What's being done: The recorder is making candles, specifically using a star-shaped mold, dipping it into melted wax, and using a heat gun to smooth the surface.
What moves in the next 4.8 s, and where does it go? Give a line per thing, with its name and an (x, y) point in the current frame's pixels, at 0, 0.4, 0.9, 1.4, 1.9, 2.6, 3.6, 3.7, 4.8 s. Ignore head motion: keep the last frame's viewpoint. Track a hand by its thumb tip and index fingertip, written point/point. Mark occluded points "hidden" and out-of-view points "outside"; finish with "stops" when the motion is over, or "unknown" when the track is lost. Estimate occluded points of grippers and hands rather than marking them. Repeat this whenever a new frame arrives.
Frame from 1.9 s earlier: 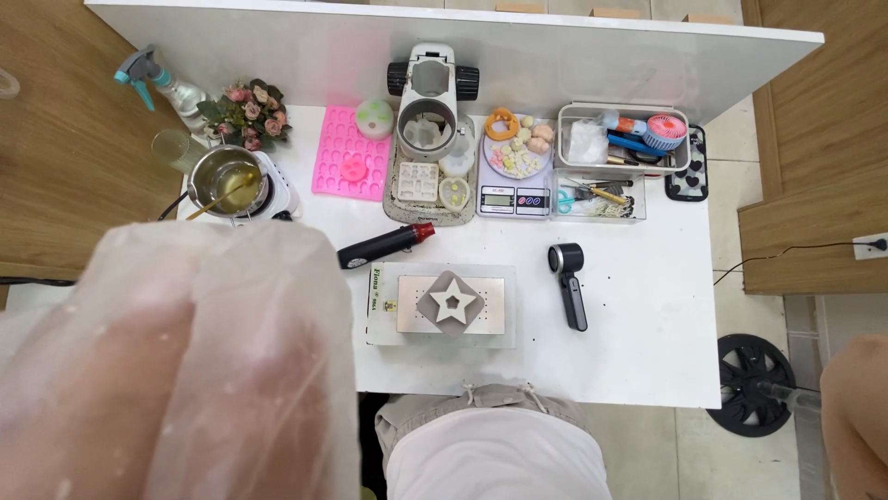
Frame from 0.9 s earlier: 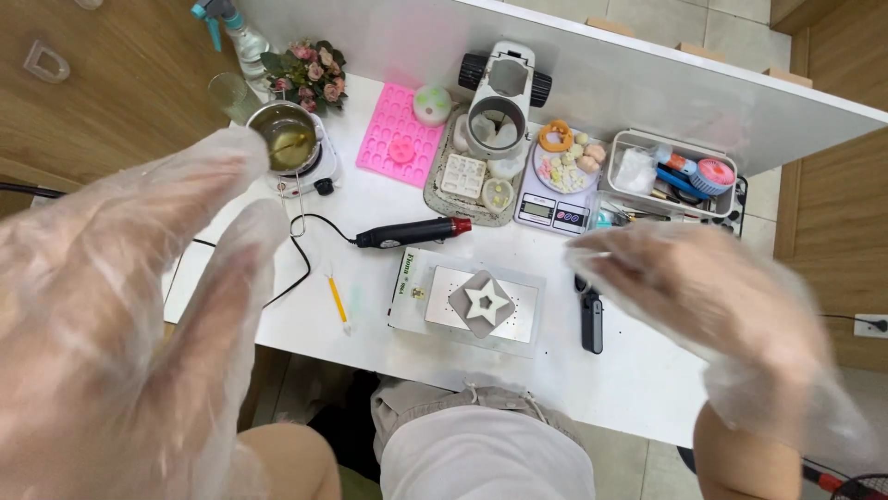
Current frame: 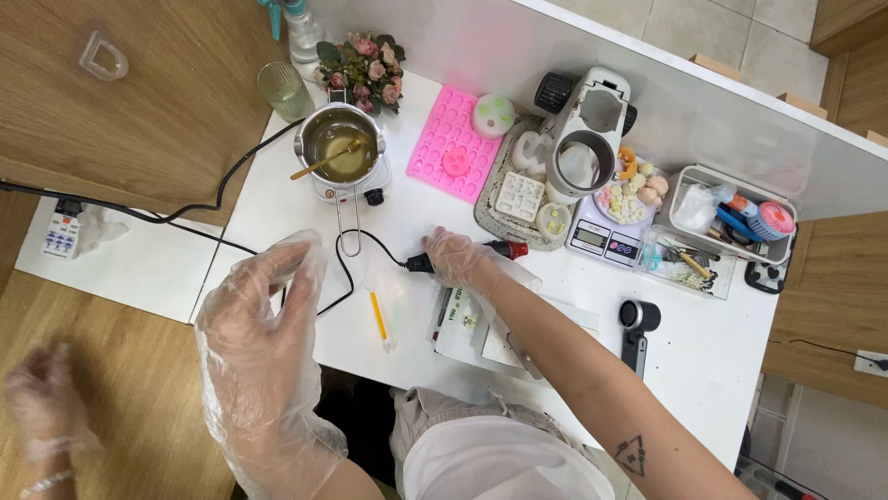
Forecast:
black heat gun with red nozzle: (466, 257) (491, 250) (548, 296) (564, 404) (552, 405) (575, 381) (575, 370) (573, 370) (628, 334)
left hand: (315, 260)/(306, 242) (318, 272)/(306, 255) (311, 266)/(288, 255) (364, 218)/(337, 219) (419, 184)/(430, 188) (434, 106)/(434, 97) (412, 141)/(417, 144) (406, 135)/(412, 137) (504, 235)/(507, 218)
right hand: (437, 266)/(431, 234) (455, 271)/(423, 254) (478, 332)/(474, 278) (526, 433)/(522, 375) (518, 435)/(518, 377) (558, 392)/(551, 377) (556, 379)/(551, 362) (555, 378)/(551, 360) (649, 330)/(622, 280)

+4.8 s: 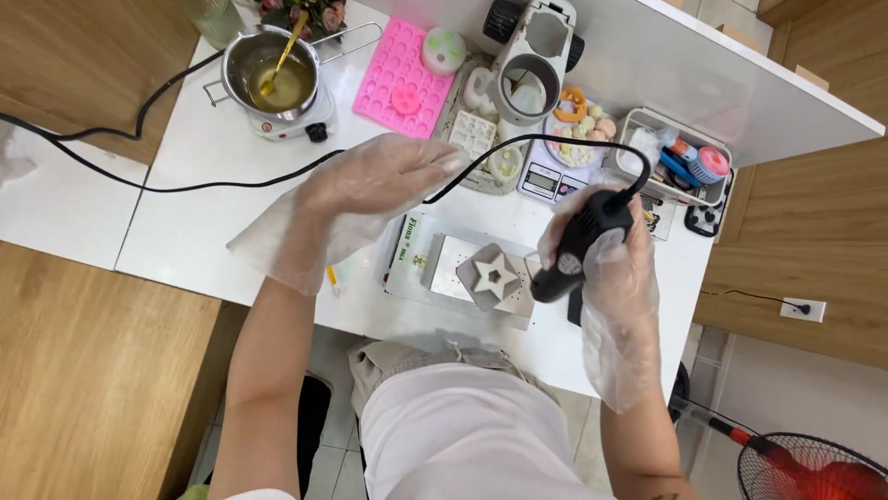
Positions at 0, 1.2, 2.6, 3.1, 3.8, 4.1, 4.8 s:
black heat gun with red nozzle: (579, 247) (553, 301) (576, 291) (584, 294) (563, 279) (554, 289) (544, 295)
left hand: (454, 162)/(458, 151) (451, 333)/(451, 302) (488, 313)/(467, 292) (493, 313)/(477, 300) (495, 319)/(476, 296) (492, 312)/(476, 299) (476, 305)/(461, 296)
right hand: (600, 243)/(574, 205) (593, 320)/(574, 249) (630, 289)/(608, 241) (614, 307)/(596, 254) (624, 282)/(601, 233) (611, 290)/(587, 237) (588, 290)/(556, 250)

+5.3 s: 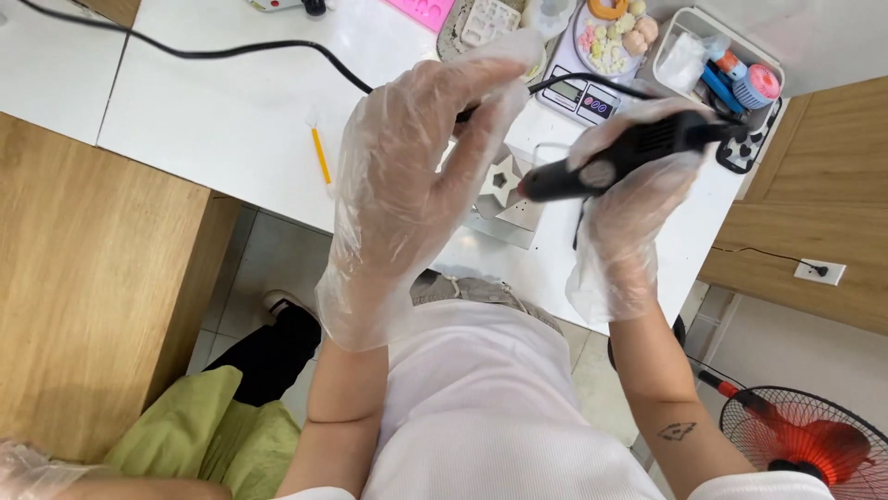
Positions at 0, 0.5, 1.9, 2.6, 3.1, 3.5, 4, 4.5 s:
black heat gun with red nozzle: (619, 157) (595, 145) (523, 241) (375, 198) (280, 145) (249, 119) (233, 144) (215, 88)
left hand: (506, 103)/(502, 65) (479, 99)/(472, 64) (417, 154)/(418, 135) (384, 211)/(388, 225) (302, 185)/(278, 161) (267, 150)/(245, 143) (245, 143)/(229, 158) (228, 131)/(191, 66)
right hand: (686, 162)/(642, 122) (651, 163)/(615, 116) (468, 288)/(472, 253) (374, 311)/(343, 303) (403, 244)/(376, 204) (489, 192)/(497, 131) (532, 179)/(554, 133) (539, 181)/(563, 133)

